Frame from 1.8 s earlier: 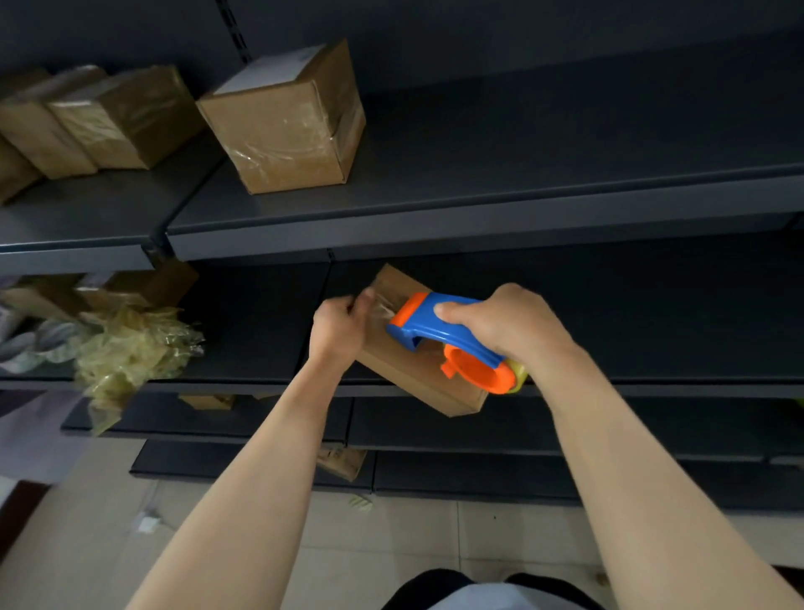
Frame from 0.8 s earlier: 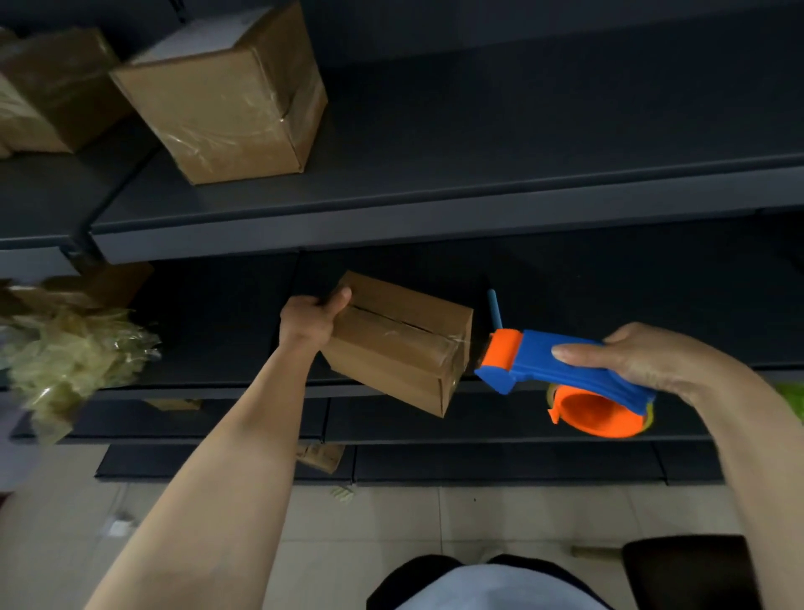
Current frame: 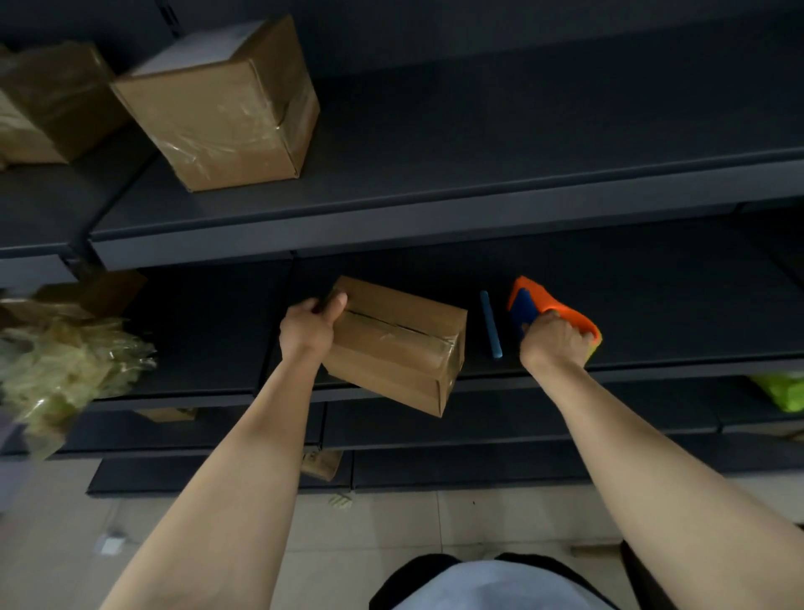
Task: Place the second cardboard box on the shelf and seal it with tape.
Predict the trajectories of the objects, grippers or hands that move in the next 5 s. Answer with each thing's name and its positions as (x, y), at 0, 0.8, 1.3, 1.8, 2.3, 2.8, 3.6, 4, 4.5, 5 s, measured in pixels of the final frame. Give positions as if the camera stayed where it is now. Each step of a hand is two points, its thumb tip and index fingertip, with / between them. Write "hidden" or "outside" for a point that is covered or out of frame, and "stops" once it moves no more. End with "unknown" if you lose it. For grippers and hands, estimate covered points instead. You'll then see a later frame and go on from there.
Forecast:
larger cardboard box with white label: (394, 345) (393, 344) (393, 344) (394, 344) (394, 345) (399, 344) (401, 351) (381, 346) (353, 339) (357, 363)
left hand: (343, 290)/(312, 296) (369, 297)/(328, 292) (337, 284)/(334, 300) (324, 289)/(329, 300) (380, 314)/(326, 312) (394, 308)/(320, 292) (364, 308)/(333, 295) (338, 307)/(316, 299) (338, 359)/(305, 315) (332, 441)/(306, 378)
right hand: (533, 318)/(549, 323) (417, 314)/(475, 298) (433, 311)/(471, 316) (440, 318)/(464, 338) (406, 314)/(451, 341) (398, 317)/(462, 328) (464, 345)/(436, 346) (427, 345)/(436, 354) (364, 367)/(398, 352) (357, 415)/(396, 362)

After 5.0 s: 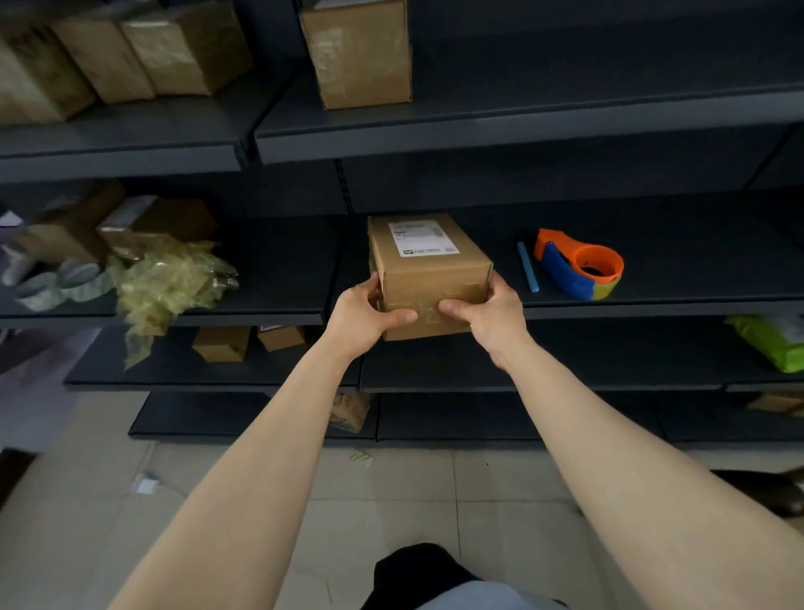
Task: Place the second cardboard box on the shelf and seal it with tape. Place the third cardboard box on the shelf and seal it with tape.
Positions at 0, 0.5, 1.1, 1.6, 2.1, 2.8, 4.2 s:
larger cardboard box with white label: (427, 274) (529, 293) (600, 68) (524, 23) stops
left hand: (420, 314)/(390, 277) (511, 357)/(475, 297) (555, 138)/(524, 80) (497, 70)/(483, 45) (505, 32)/outside outside outside/(749, 557)
right hand: (437, 300)/(466, 266) (542, 331)/(581, 262) (619, 107)/(675, 26) (533, 41)/(584, 9) (543, 21)/outside outside outside

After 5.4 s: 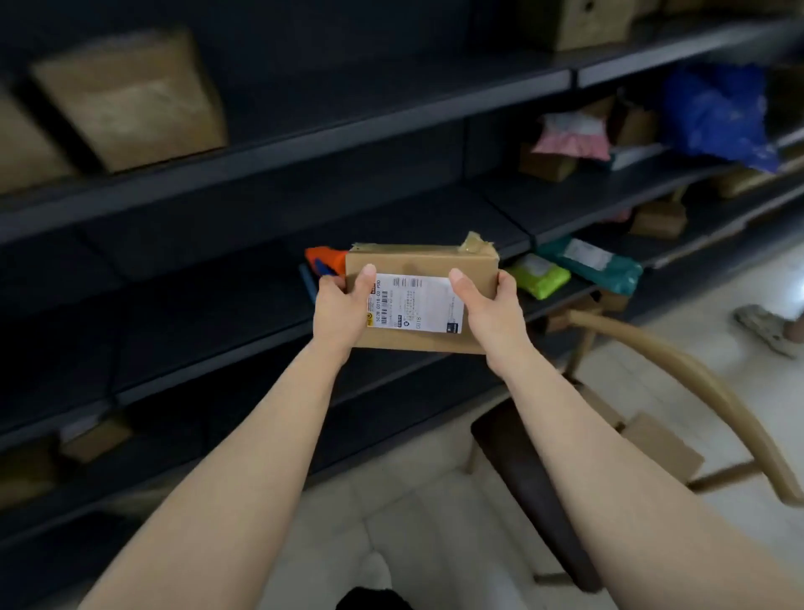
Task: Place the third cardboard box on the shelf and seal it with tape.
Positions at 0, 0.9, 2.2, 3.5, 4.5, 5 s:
smaller cardboard box with white label: (421, 299) (206, 305) (207, 302) (205, 304) (206, 300) (206, 296)
left hand: (369, 265)/(352, 284) (147, 307)/(145, 331) (232, 275)/(229, 275) (227, 285)/(223, 277) (255, 276)/(233, 280) (252, 273)/(233, 279)
right hand: (456, 270)/(490, 268) (234, 297)/(264, 283) (260, 266)/(270, 273) (262, 273)/(266, 271) (266, 266)/(266, 276) (342, 264)/(348, 271)

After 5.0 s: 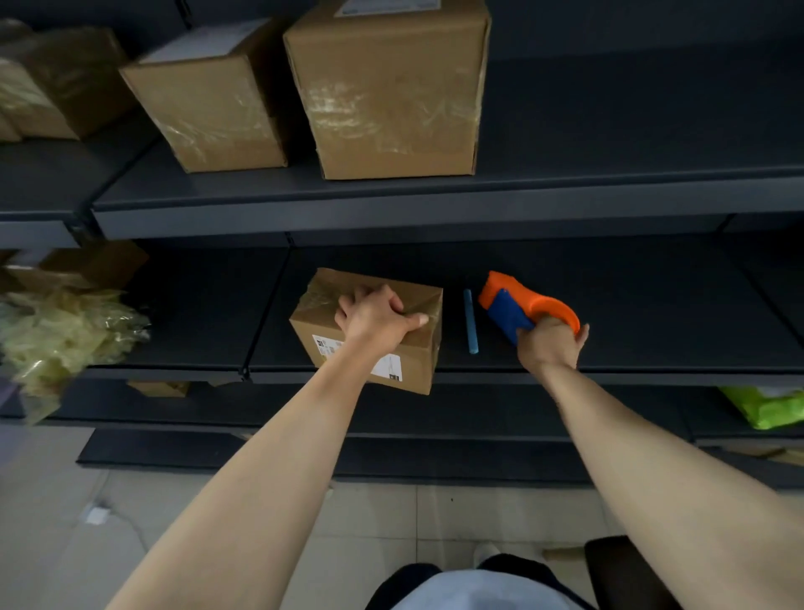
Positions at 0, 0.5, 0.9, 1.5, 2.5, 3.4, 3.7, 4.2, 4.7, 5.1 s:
blue and orange tape dispenser: (528, 313) (502, 313) (498, 320) (548, 319) (517, 341) (516, 351) (496, 353) (519, 337) (514, 330) (503, 333)
left hand: (424, 312)/(401, 309) (424, 257)/(434, 275) (428, 270)/(441, 281) (382, 275)/(369, 277) (367, 288)/(352, 275) (446, 316)/(411, 307) (443, 324)/(408, 295) (446, 329)/(406, 283) (410, 284)/(416, 282) (437, 302)/(447, 307)
right hand: (528, 323)/(530, 334) (521, 309)/(518, 323) (508, 301)/(511, 320) (538, 292)/(546, 312) (496, 321)/(524, 341) (490, 334)/(526, 348) (476, 339)/(509, 339) (501, 315)/(537, 331) (508, 310)/(518, 332) (509, 319)/(505, 334)

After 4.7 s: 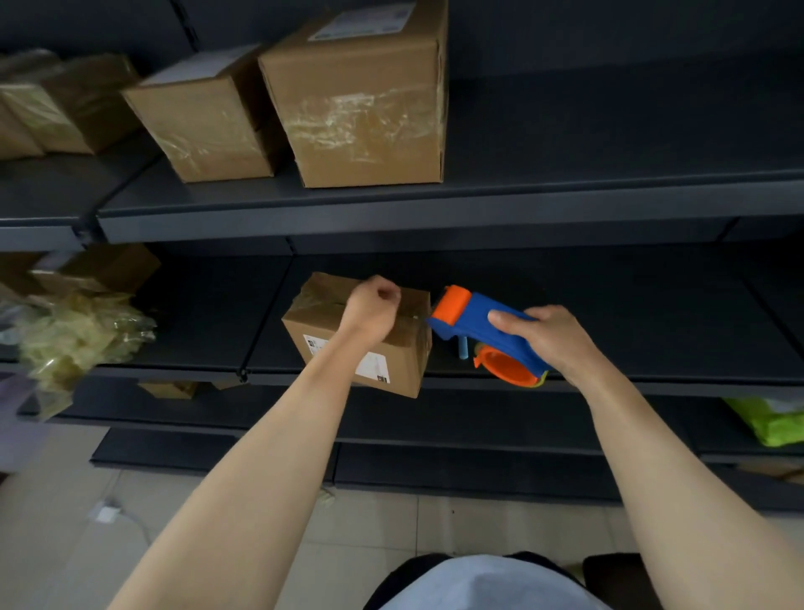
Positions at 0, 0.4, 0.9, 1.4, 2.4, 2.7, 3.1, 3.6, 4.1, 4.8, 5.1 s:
blue and orange tape dispenser: (490, 333) (476, 334) (485, 327) (515, 338) (481, 337) (477, 339) (476, 341) (481, 343) (487, 372) (490, 312) (427, 304)
smaller cardboard box with white label: (358, 333) (358, 333) (358, 333) (358, 333) (358, 333) (354, 331) (355, 332) (356, 332) (360, 331) (392, 322) (372, 330)
left hand: (396, 289)/(401, 287) (419, 306)/(428, 312) (420, 297)/(419, 308) (359, 279)/(358, 288) (309, 289)/(300, 297) (304, 287)/(288, 295) (364, 296)/(356, 300) (399, 304)/(332, 281) (416, 307)/(364, 290) (367, 261)/(370, 294) (359, 264)/(336, 283)
right hand: (486, 314)/(499, 337) (483, 322)/(483, 338) (483, 307)/(495, 330) (510, 319)/(528, 340) (466, 317)/(488, 331) (464, 320)/(486, 338) (464, 319)/(487, 339) (474, 329)/(490, 345) (468, 351)/(501, 366) (462, 278)/(506, 303) (398, 270)/(449, 281)

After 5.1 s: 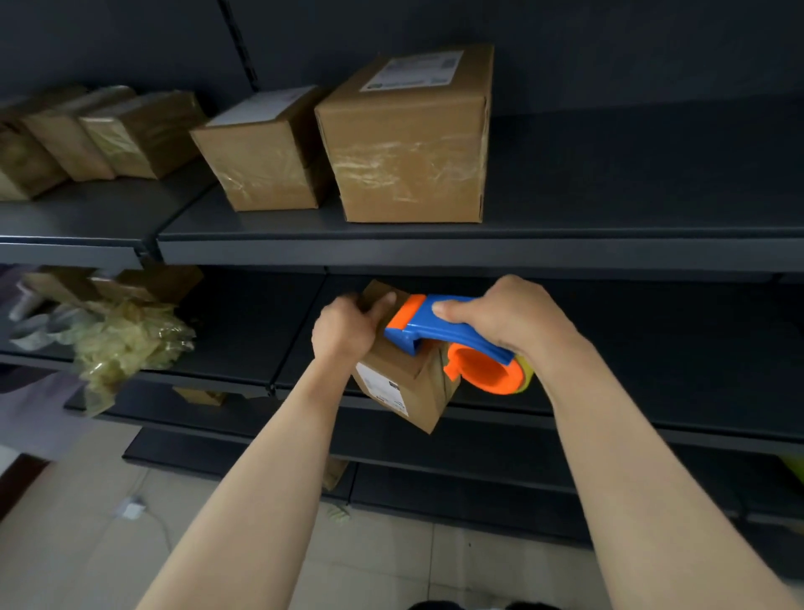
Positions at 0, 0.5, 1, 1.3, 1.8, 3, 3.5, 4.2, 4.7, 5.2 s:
blue and orange tape dispenser: (459, 340) (518, 397) (500, 384) (480, 353) (395, 331) (488, 382) (487, 351) (491, 352) (471, 337) (466, 334)
smaller cardboard box with white label: (402, 361) (403, 354) (394, 348) (416, 352) (382, 356) (370, 349) (406, 351) (364, 338) (355, 336) (354, 337)
left hand: (391, 293)/(368, 309) (398, 284)/(364, 295) (446, 323)/(416, 322) (397, 298)/(389, 296) (349, 295)/(339, 314) (436, 338)/(398, 313) (415, 302)/(393, 291) (332, 276)/(314, 287) (366, 326)/(367, 291) (381, 319)/(369, 300)
right hand: (432, 304)/(481, 317) (499, 375)/(536, 400) (485, 360)/(512, 377) (456, 325)/(499, 348) (373, 303)/(416, 308) (471, 364)/(504, 381) (464, 320)/(508, 346) (470, 321)/(506, 353) (447, 301)/(483, 329) (451, 296)/(482, 332)

